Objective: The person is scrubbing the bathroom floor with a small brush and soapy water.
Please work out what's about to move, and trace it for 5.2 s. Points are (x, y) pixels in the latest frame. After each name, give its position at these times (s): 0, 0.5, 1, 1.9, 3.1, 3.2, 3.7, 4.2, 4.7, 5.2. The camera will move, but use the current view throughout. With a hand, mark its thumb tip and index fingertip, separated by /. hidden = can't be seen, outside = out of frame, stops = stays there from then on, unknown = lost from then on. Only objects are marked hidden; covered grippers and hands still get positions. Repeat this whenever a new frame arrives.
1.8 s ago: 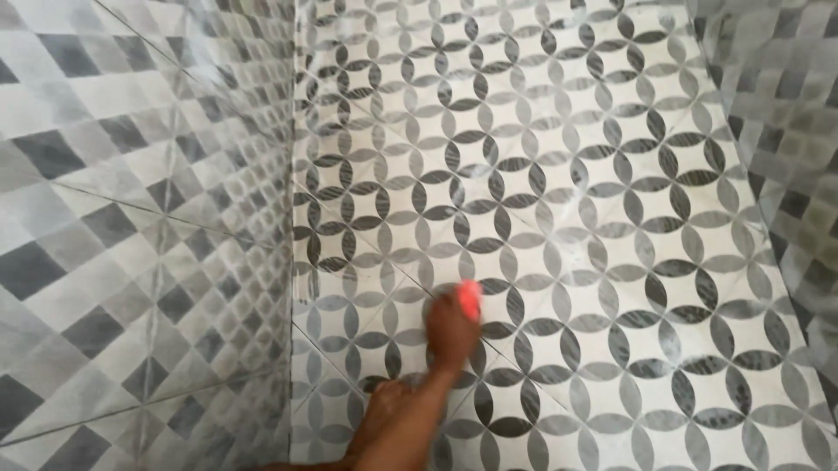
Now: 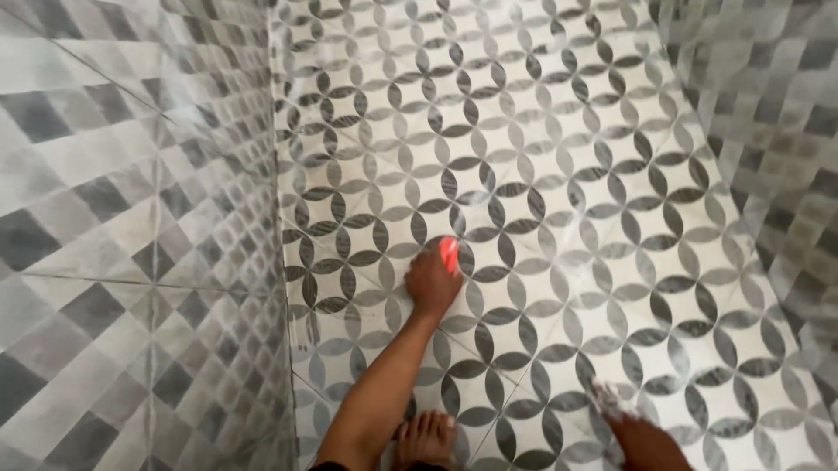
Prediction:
small orange-red scrub brush: (446, 259) (450, 328) (317, 330) (306, 345) (275, 315) (279, 335) (292, 367) (314, 332) (326, 326) (315, 340)
left hand: (456, 265)/(437, 251) (453, 342)/(440, 320) (333, 334)/(304, 327) (319, 349)/(290, 346) (299, 322)/(284, 296) (301, 348)/(286, 317) (311, 378)/(301, 349) (333, 341)/(328, 317) (355, 334)/(358, 310) (328, 338)/(285, 320)
right hand: outside/(601, 437) (603, 426)/(600, 395) (601, 426)/(595, 389) (597, 423)/(591, 381) (594, 433)/(578, 379) (592, 433)/(573, 378) (610, 442)/(596, 387) (606, 444)/(603, 392) (599, 426)/(587, 372) (588, 420)/(573, 364)

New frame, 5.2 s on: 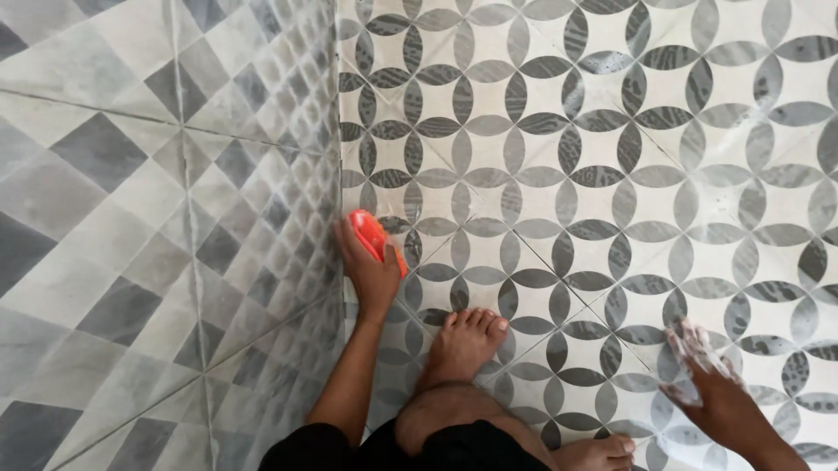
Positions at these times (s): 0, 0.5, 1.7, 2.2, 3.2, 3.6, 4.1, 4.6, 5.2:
small orange-red scrub brush: (375, 242) (403, 206) (540, 133) (477, 255) (629, 190) (585, 208) (446, 85) (645, 138) (657, 259)
left hand: (388, 241)/(345, 215) (414, 219)/(396, 181) (536, 154)/(543, 109) (480, 269)/(481, 228) (628, 189)/(640, 170) (587, 208)/(603, 182) (462, 88)/(427, 67) (634, 159)/(637, 129) (649, 273)/(651, 246)
right hand: (662, 389)/(666, 328) (665, 383)/(664, 321) (660, 399)/(664, 344) (666, 390)/(668, 334) (673, 387)/(678, 340) (675, 391)/(685, 354) (663, 403)/(676, 366) (685, 373)/(698, 339) (660, 309)/(708, 268)

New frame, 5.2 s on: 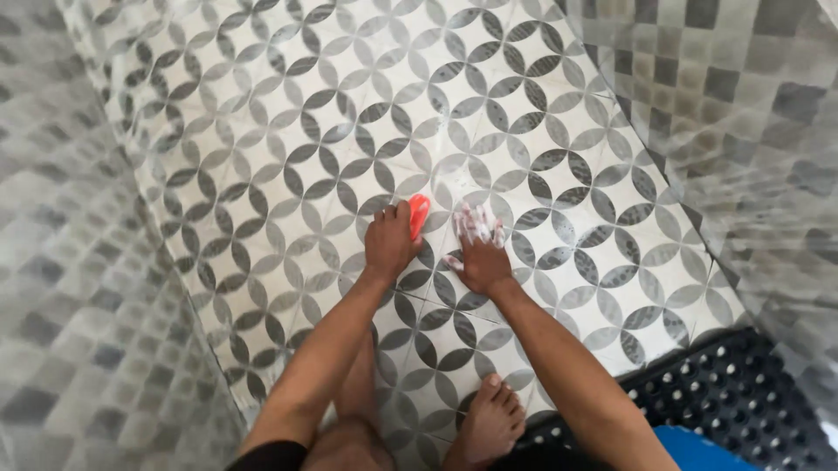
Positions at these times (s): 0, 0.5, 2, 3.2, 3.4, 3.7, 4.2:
small orange-red scrub brush: (416, 218) (441, 225) (314, 47) (238, 37) (227, 34) (312, 34) (387, 110)
left hand: (419, 232)/(405, 210) (441, 245)/(430, 215) (325, 53)/(298, 30) (253, 37)/(218, 16) (241, 41)/(205, 20) (322, 31)/(303, 11) (385, 118)/(375, 96)
right hand: (445, 258)/(460, 213) (441, 277)/(454, 227) (422, 279)/(447, 217) (406, 248)/(423, 211) (406, 260)/(422, 224) (416, 262)/(431, 231) (426, 275)/(442, 224)

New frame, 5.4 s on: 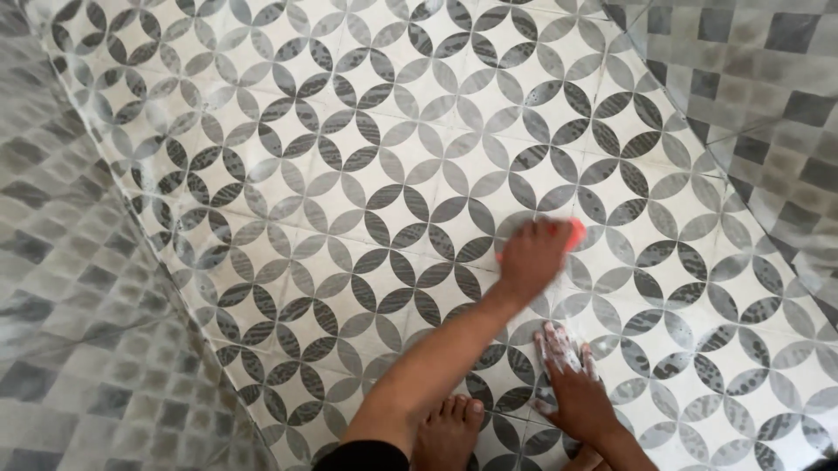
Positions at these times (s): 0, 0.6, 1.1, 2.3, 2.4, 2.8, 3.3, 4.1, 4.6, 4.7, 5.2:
small orange-red scrub brush: (555, 239) (377, 176) (485, 140) (538, 199) (543, 202) (562, 130) (621, 180) (590, 152) (598, 134) (581, 115) (672, 221)
left hand: (550, 243)/(548, 227) (393, 175)/(368, 165) (486, 149)/(478, 122) (481, 210)/(476, 171) (449, 214)/(438, 180) (451, 228)/(437, 199) (441, 223)/(426, 195) (443, 232)/(428, 203) (453, 230)/(437, 202) stops
right hand: (531, 405)/(537, 332) (533, 411)/(540, 343) (521, 421)/(532, 334) (532, 227)/(529, 173) (541, 227)/(545, 183) (542, 143)/(576, 115) (598, 185)/(633, 178) (571, 166)/(600, 151) (573, 143)/(602, 135) (558, 128)/(588, 119) (644, 225)/(678, 220)

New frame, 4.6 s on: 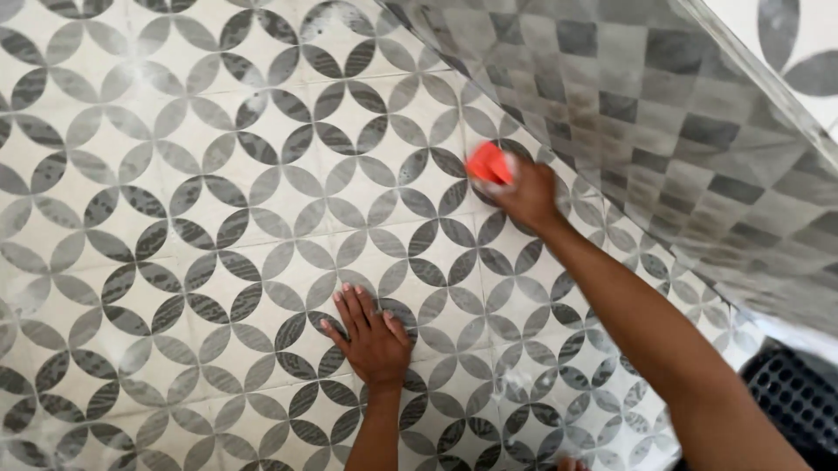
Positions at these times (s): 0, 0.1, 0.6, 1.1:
small orange-red scrub brush: (494, 167) (473, 152) (578, 227) (495, 162)
right hand: (473, 184)/(498, 166) (455, 171)/(480, 153) (556, 239)/(582, 223) (478, 181)/(503, 159)

